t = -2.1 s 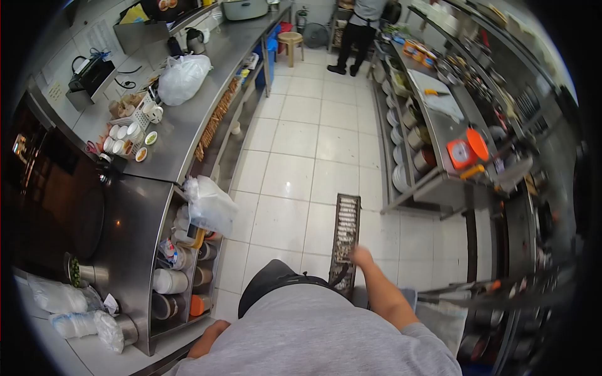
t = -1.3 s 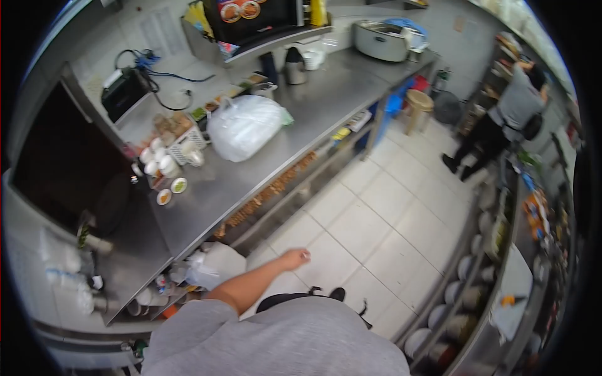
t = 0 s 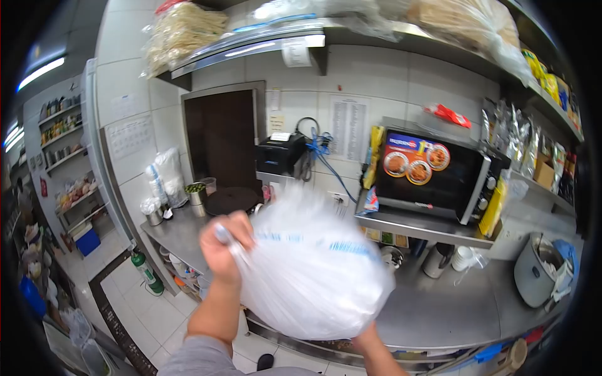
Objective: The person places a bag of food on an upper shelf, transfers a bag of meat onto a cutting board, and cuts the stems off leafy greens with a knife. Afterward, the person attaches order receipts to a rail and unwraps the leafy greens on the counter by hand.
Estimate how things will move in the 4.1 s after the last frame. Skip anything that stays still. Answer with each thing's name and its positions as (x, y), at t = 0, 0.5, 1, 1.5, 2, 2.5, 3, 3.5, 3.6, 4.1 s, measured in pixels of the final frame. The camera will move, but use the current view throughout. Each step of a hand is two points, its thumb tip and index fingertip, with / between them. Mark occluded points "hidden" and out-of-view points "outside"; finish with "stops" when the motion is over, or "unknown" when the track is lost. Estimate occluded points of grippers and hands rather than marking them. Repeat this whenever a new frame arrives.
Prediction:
large white plastic bag of food: (310, 268) (289, 34) (194, 30) hidden hidden hidden hidden hidden hidden hidden
white paper order receipt: (280, 136) (280, 136) (280, 136) (280, 136) (280, 136) (138, 246) (67, 250) (52, 234) (45, 240) (34, 230)
left hand: (247, 232)/(245, 232) (168, 112)/(169, 78) (176, 23)/(184, 27) (199, 51)/(199, 46) (178, 227)/(180, 224) (141, 253)/(140, 251) (76, 265)/(76, 265) (58, 250)/(57, 249) (52, 259)/(49, 258) (39, 245)/(39, 239)
right hand: (356, 308)/(363, 286) (275, 99)/(296, 79) (194, 21)/(194, 8) (211, 64)/(210, 57) (304, 124)/(310, 122) (148, 251)/(146, 245) (166, 302)/(170, 299) (129, 264)/(133, 262) (100, 251)/(103, 250) (88, 260)/(91, 259)

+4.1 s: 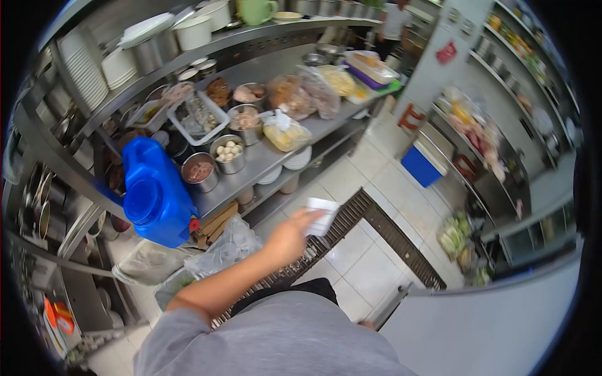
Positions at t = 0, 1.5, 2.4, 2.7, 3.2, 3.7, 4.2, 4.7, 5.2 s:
clear bag of dark raw meat: (319, 91) (319, 91) (319, 91) (319, 91) (319, 91) (319, 91) (319, 91) (319, 91) (341, 100)
left hand: (297, 230)/(321, 212) (320, 20)/(318, 16) (303, 111)/(307, 106) (318, 100)/(320, 89) (288, 114)/(288, 113) (317, 91)/(312, 87) (337, 151)/(328, 152) (337, 299)/(336, 304) (337, 342)/(336, 342)
right hand: (351, 317)/(356, 322) (376, 181)/(377, 183) (365, 181)/(366, 182) (370, 196)/(370, 197) (383, 204)/(384, 206) (401, 219)/(403, 223) (356, 80)/(355, 78) (313, 62)/(313, 61) (328, 35)/(326, 36)

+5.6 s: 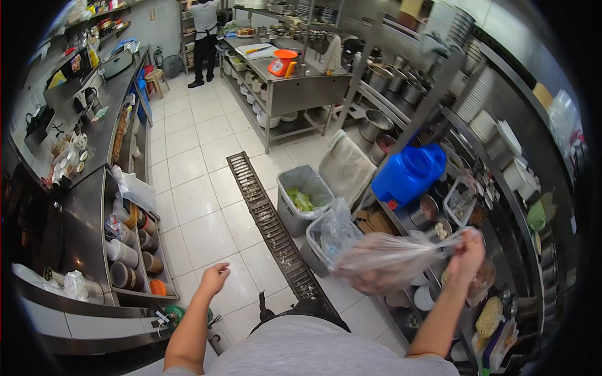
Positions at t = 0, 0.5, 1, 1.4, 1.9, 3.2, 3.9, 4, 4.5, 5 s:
clear bag of dark raw meat: (384, 263) (256, 147) (220, 66) (225, 48) (255, 24) (273, 41) stops
left hand: (229, 271)/(227, 264) (146, 269)/(145, 268) (153, 189)/(152, 192) (173, 99)/(173, 100) (172, 103)/(171, 106) (214, 70)/(212, 71) (211, 102)/(214, 101) (212, 108)/(215, 109) (236, 108)/(238, 110) (257, 205)/(261, 212)
right hand: (468, 226)/(468, 228) (273, 108)/(273, 110) (237, 39)/(236, 40) (237, 24)/(234, 25) (261, 13)/(262, 12) (222, 88)/(225, 91) (152, 159)/(150, 160) (146, 158)/(144, 158) (186, 163)/(186, 165) (171, 196)/(173, 200)

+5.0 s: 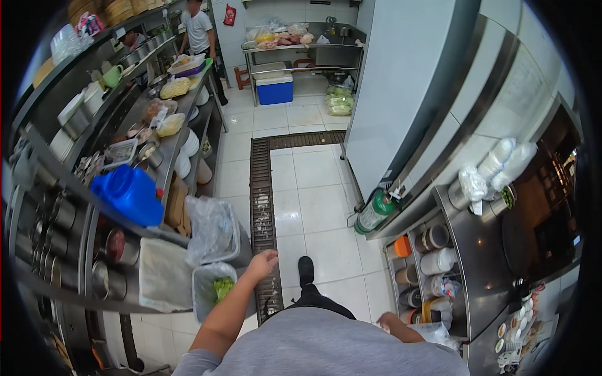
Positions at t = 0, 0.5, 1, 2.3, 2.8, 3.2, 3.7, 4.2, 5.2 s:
left hand: (274, 260)/(273, 255) (222, 250)/(222, 255) (215, 141)/(214, 144) (294, 136)/(296, 139) (314, 159)/(316, 159) (387, 230)/(386, 231) (401, 248)/(401, 245) (422, 276)/(420, 273) outside
right hand: (378, 324)/(376, 322) (322, 182)/(325, 183) (312, 176)/(314, 177) (213, 185)/(213, 188) (241, 213)/(239, 211) (262, 229)/(259, 234) (270, 253)/(267, 252) outside outside

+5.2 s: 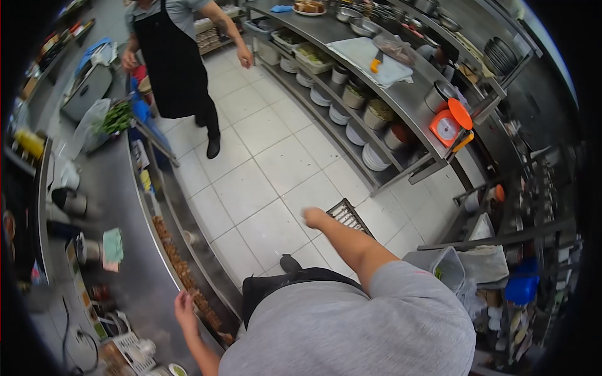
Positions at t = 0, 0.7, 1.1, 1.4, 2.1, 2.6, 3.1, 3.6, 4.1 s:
leafy greens in a clear plastic bag: (102, 124) (102, 124) (102, 124) (102, 124) (90, 121) (82, 107) (96, 123) stops
left hand: (189, 294)/(185, 287) (111, 227)/(105, 229) (98, 167)/(92, 170) (99, 105)/(86, 104) (79, 125)/(77, 126) (80, 105)/(79, 109) (83, 124)/(83, 126) (90, 119)/(90, 121) (102, 113)/(103, 116)
right hand: (308, 221)/(309, 220) (307, 196)/(311, 197) (220, 123)/(224, 122) (134, 117)/(133, 118) (89, 110)/(87, 110) (71, 98)/(71, 98) (90, 121)/(84, 123) (93, 120)/(86, 126) (70, 125)/(70, 126)

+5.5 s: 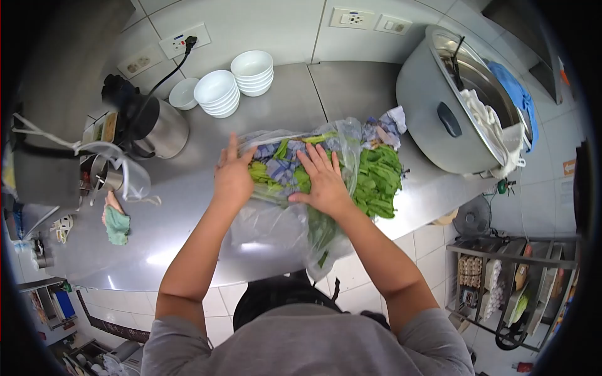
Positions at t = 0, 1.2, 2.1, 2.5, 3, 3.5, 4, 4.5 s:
leafy greens in a clear plastic bag: (315, 179) (340, 198) (340, 198) (340, 198) hidden hidden hidden hidden
left hand: (242, 168)/(253, 146) (318, 266)/(314, 255) (270, 302)/(285, 300) (273, 287)/(287, 290) outside (259, 367)/(269, 364) (258, 371)/(264, 367) (248, 341)/(253, 334)

